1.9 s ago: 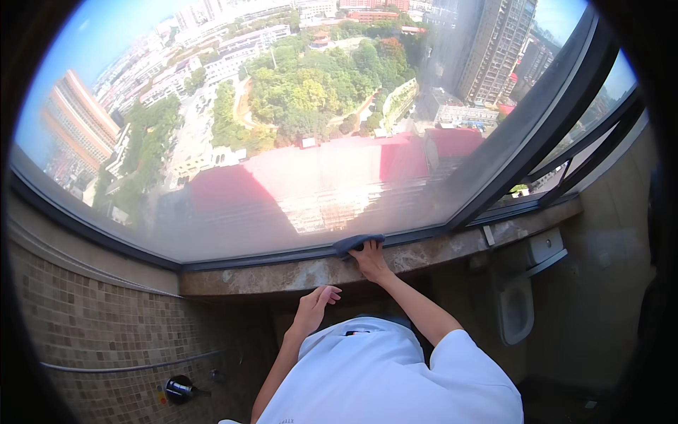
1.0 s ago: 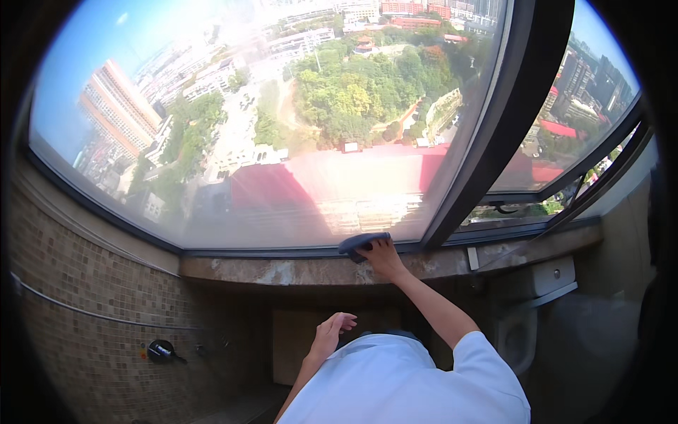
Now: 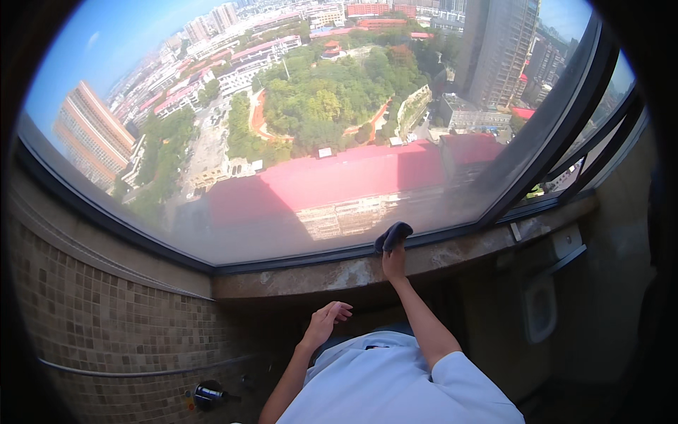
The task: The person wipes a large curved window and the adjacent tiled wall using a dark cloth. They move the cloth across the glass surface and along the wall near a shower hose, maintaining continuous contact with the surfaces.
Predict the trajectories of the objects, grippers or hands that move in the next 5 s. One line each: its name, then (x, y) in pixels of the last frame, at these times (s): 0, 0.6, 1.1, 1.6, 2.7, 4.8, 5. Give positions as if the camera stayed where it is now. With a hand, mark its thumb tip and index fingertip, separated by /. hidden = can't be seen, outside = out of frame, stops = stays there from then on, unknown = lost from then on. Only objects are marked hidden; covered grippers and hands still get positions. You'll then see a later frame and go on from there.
dark blue cloth: (394, 236) (367, 236) (378, 244) (447, 165) (503, 121) (406, 151) (505, 155)
left hand: (337, 305)/(349, 309) (331, 304)/(344, 306) (336, 299)/(347, 300) (387, 278)/(395, 280) (362, 285)/(373, 282) (427, 286)/(431, 283) (412, 292)/(418, 289)
right hand: (384, 244)/(388, 233) (370, 244)/(365, 234) (383, 250)/(379, 245) (446, 177)/(447, 161) (502, 122)/(489, 124) (426, 170)/(425, 155) (505, 154)/(501, 148)

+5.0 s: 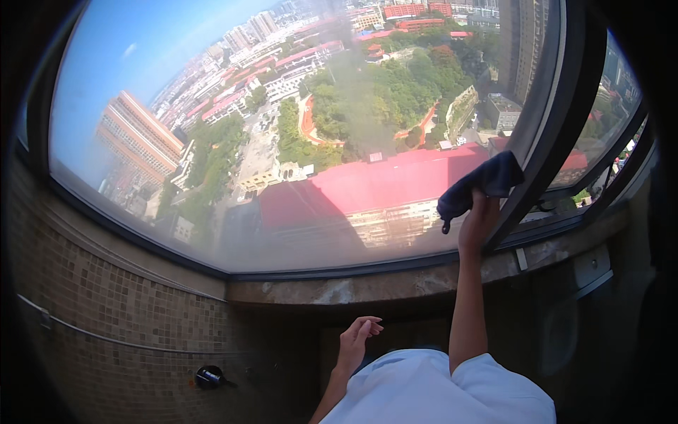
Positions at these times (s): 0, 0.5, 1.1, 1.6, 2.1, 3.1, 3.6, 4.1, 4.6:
dark blue cloth: (480, 185) (329, 178) (278, 194) (236, 200) (444, 174) (173, 225) (153, 231) (210, 216) (291, 210)
left hand: (369, 321)/(379, 319) (310, 319)/(321, 316) (249, 306)/(259, 303) (236, 323)/(245, 320) (270, 298)/(283, 299) (243, 297)/(252, 294) (161, 269)/(160, 260) (214, 261)/(196, 244) (320, 254)/(297, 219)
right hand: (478, 185)/(477, 176) (323, 192)/(324, 171) (269, 192)/(280, 184) (236, 206)/(235, 184) (435, 179)/(442, 170) (182, 237)/(173, 228) (155, 247)/(160, 231) (217, 232)/(223, 207) (333, 221)/(308, 193)

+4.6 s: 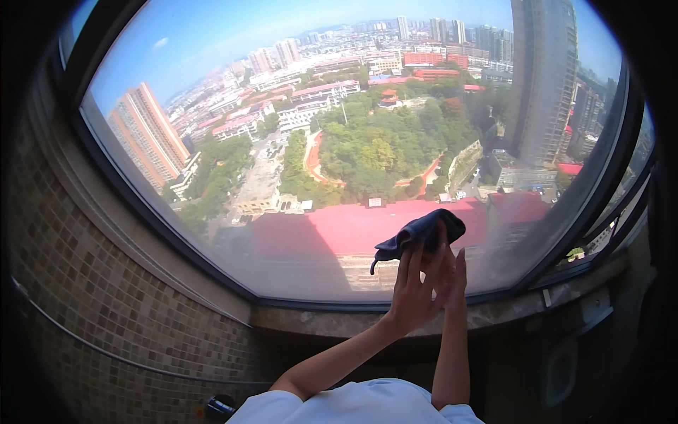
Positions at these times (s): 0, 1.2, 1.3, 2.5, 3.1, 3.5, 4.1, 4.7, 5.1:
dark blue cloth: (421, 235) (338, 202) (434, 209) (188, 228) (456, 204) (300, 218) (196, 229) (474, 224) (288, 214)
left hand: (443, 281)/(437, 244) (370, 231)/(350, 196) (439, 243)/(449, 211) (214, 229)/(193, 217) (461, 233)/(493, 211) (325, 236)/(327, 216) (223, 234)/(205, 217) (484, 262)/(498, 233) (325, 233)/(313, 207)
right hand: (467, 248)/(434, 221) (420, 302)/(419, 283) (447, 312)/(446, 296) (333, 301)/(331, 290) (457, 319)/(453, 306) (402, 299)/(395, 289) (330, 302)/(324, 294) (456, 317)/(451, 308) (412, 295)/(404, 295)

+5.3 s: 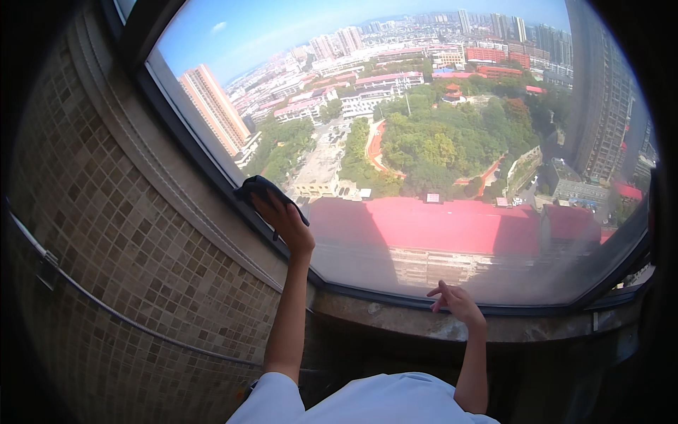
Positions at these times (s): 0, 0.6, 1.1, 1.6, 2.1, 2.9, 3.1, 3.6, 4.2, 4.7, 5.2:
dark blue cloth: (269, 200) (335, 195) (532, 234) (327, 203) (284, 206) (517, 231) (430, 231) (285, 225) (472, 215) (433, 249) (291, 229)
left hand: (290, 206)/(267, 189) (377, 208)/(349, 181) (535, 263)/(553, 247) (355, 219)/(343, 196) (307, 213)/(286, 196) (524, 258)/(539, 241) (441, 250)/(458, 236) (310, 237)/(293, 220) (496, 244)/(498, 218) (444, 265)/(455, 254) (316, 239)/(298, 220)
right hand: (443, 280)/(430, 298) (435, 282)/(431, 311) (508, 315)/(497, 338) (444, 295)/(441, 319) (407, 307)/(405, 327) (509, 322)/(499, 329) (464, 317)/(458, 323) (398, 306)/(398, 312) (501, 329)/(496, 324) (508, 321)/(502, 318) (397, 309)/(393, 313)

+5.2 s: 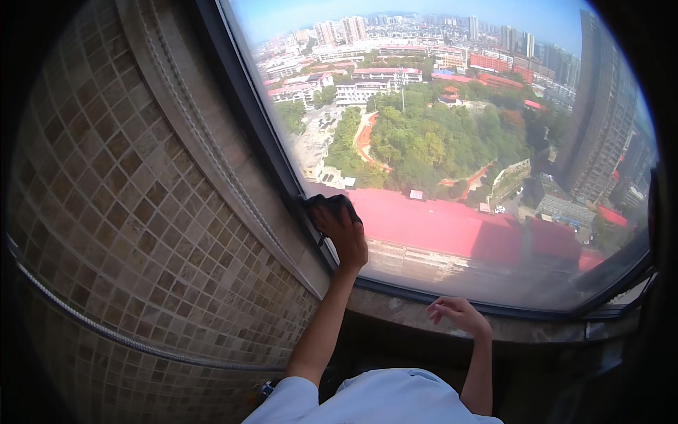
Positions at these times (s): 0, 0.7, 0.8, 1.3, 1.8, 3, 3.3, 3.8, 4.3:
dark blue cloth: (329, 213) (472, 221) (525, 226) (499, 264) (338, 226) (484, 259) (349, 221) (459, 222) (486, 280)
left hand: (358, 226)/(339, 203) (501, 239)/(487, 210) (533, 250)/(546, 229) (487, 282)/(509, 274) (359, 237)/(341, 220) (484, 277)/(503, 269) (370, 237)/(357, 214) (479, 254)/(487, 230) (479, 300)/(498, 287)
right hand: (437, 307)/(431, 311) (511, 332)/(502, 337) (523, 334)/(514, 338) (530, 346)/(521, 350) (459, 332)/(451, 330) (515, 343)/(507, 339) (484, 332)/(474, 330) (454, 340)/(442, 341) (474, 366)/(463, 366)

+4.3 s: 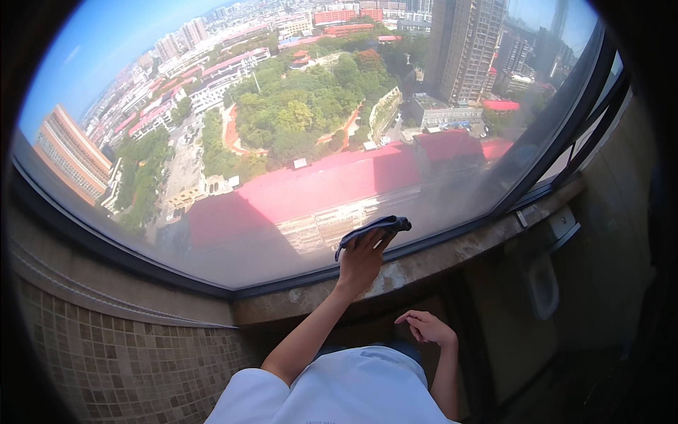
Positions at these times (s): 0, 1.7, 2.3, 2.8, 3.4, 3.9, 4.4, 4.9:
dark blue cloth: (372, 232) (272, 260) (363, 246) (224, 282) (315, 265) (401, 229) (211, 280) (328, 255)
left hand: (375, 255)/(389, 234) (298, 258)/(269, 255) (361, 259)/(377, 242) (235, 274)/(210, 279) (313, 263)/(301, 264) (403, 228)/(389, 227) (207, 273)/(196, 276) (322, 251)/(306, 257)
right hand: (409, 319)/(399, 324) (370, 302)/(365, 306) (444, 300)/(436, 306) (362, 289)/(358, 296) (395, 317)/(387, 321) (436, 309)/(427, 313) (387, 310)/(380, 315) (382, 323)/(374, 328)

